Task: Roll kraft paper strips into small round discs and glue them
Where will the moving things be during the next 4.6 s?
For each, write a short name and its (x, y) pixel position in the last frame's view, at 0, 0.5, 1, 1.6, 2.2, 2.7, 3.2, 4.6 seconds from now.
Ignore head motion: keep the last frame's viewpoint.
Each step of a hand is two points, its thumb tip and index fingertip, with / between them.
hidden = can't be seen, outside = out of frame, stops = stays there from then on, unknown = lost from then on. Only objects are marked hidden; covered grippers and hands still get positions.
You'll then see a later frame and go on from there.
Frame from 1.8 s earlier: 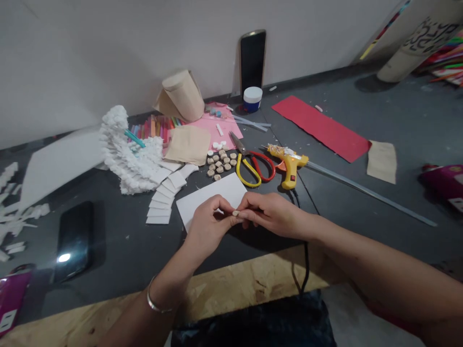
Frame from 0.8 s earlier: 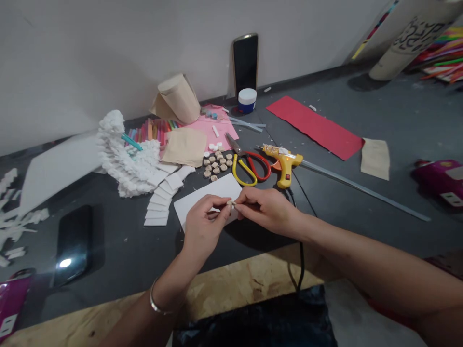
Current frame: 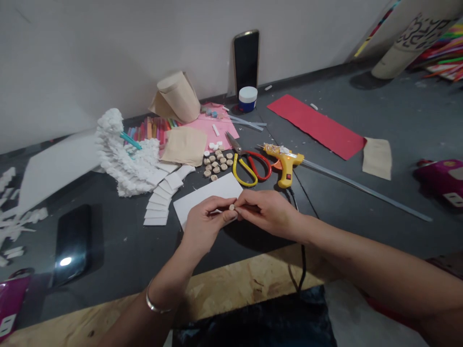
left hand: (239, 211)/(235, 203) (238, 210)/(231, 205) (241, 217)/(227, 212) (237, 211)/(232, 207) (232, 204)/(235, 201) (235, 208)/(233, 206) (237, 209)/(237, 201) (235, 209)/(236, 201)

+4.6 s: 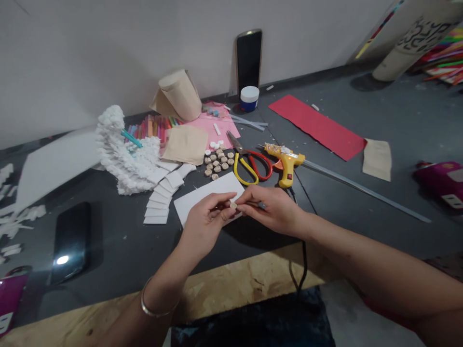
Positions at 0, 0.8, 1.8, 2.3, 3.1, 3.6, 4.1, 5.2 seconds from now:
left hand: (236, 207)/(238, 200) (235, 204)/(235, 203) (236, 205)/(234, 202) (237, 206)/(233, 205) (240, 207)/(235, 206) (239, 207)/(233, 206) (246, 217)/(228, 212) (236, 204)/(238, 201)
right hand: (239, 206)/(238, 207) (239, 205)/(239, 207) (241, 206)/(238, 205) (238, 207)/(240, 207) (237, 204)/(241, 205) (238, 206)/(238, 207) (236, 211)/(236, 212) (237, 209)/(236, 197)

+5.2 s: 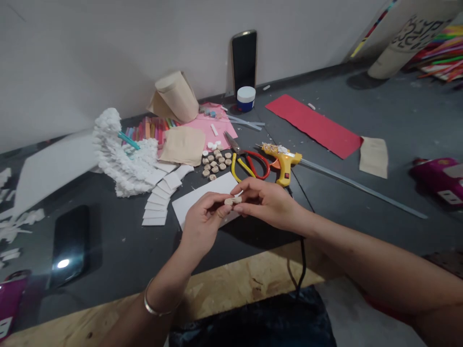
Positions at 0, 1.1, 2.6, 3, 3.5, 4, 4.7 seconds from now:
small rolled kraft paper disc: (229, 201) (230, 205) (211, 203) (226, 208) stops
left hand: (233, 204)/(235, 201) (237, 208)/(233, 202) (216, 203)/(218, 199) (234, 211)/(232, 204) (235, 211)/(236, 205) (237, 211)/(234, 205) (236, 209)/(231, 206)
right hand: (234, 209)/(234, 197) (236, 205)/(236, 207) (237, 197)/(236, 191) (234, 197)/(236, 203) (229, 205)/(237, 204) stops

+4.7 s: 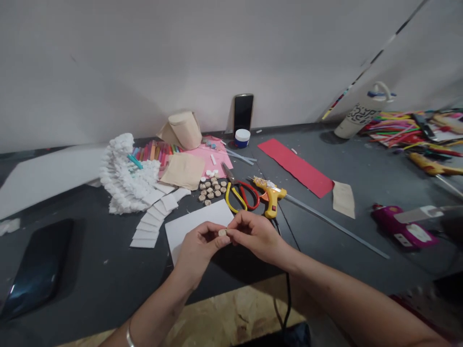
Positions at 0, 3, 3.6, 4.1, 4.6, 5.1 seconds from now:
small rolled kraft paper disc: (222, 233) (205, 223) stops
yellow hot glue gun: (272, 193) hidden (250, 244) (250, 243) (258, 240) (273, 236)
left hand: (231, 236)/(226, 233) (212, 225)/(210, 222) (212, 224)/(210, 221) (210, 223)/(210, 221) (210, 225)/(211, 222) (215, 225)/(212, 224)

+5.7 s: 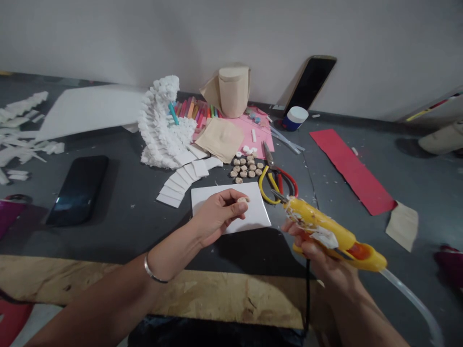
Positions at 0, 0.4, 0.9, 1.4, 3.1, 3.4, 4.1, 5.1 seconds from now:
yellow hot glue gun: (333, 236) (308, 234) (295, 231) (313, 233) hidden (327, 185) (311, 178) (316, 177)
left hand: (254, 204)/(245, 201) (250, 202)/(244, 199) (248, 200)/(243, 198) (245, 196)/(240, 196) (259, 217)/(243, 208) (255, 215)/(242, 210) (247, 213)/(240, 211) (247, 210)/(239, 211)
right hand: (296, 241)/(289, 231) (280, 240)/(274, 233) (271, 237)/(272, 235) (282, 238)/(281, 230) unknown

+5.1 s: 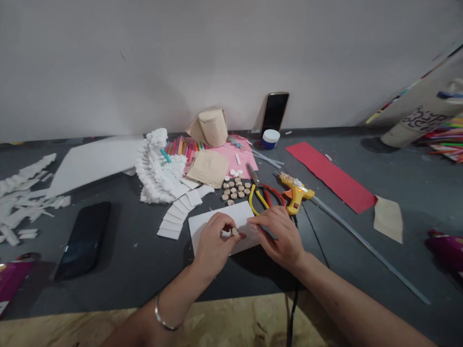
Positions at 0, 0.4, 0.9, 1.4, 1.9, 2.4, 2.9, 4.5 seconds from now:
small rolled kraft paper disc: (235, 231) (236, 232) (236, 233) (239, 235) (242, 231) (242, 225) (227, 191) hidden
kraft paper sheet: (208, 168) (208, 168) (208, 168) (208, 168) (208, 168) (208, 168) (208, 168) (199, 144)
left hand: (242, 231)/(235, 234) (243, 232)/(234, 234) (241, 233)/(235, 236) (245, 233)/(239, 236) (234, 233)/(240, 224) (241, 225)/(242, 226) (226, 188)/(224, 187) (192, 142)/(195, 140)
right hand: (255, 225)/(247, 224) (257, 224)/(248, 220) (253, 227)/(250, 228) (239, 238)/(242, 235) (243, 233)/(245, 232) (241, 231)/(247, 228) (233, 252)/(229, 234) (237, 258)/(229, 233)

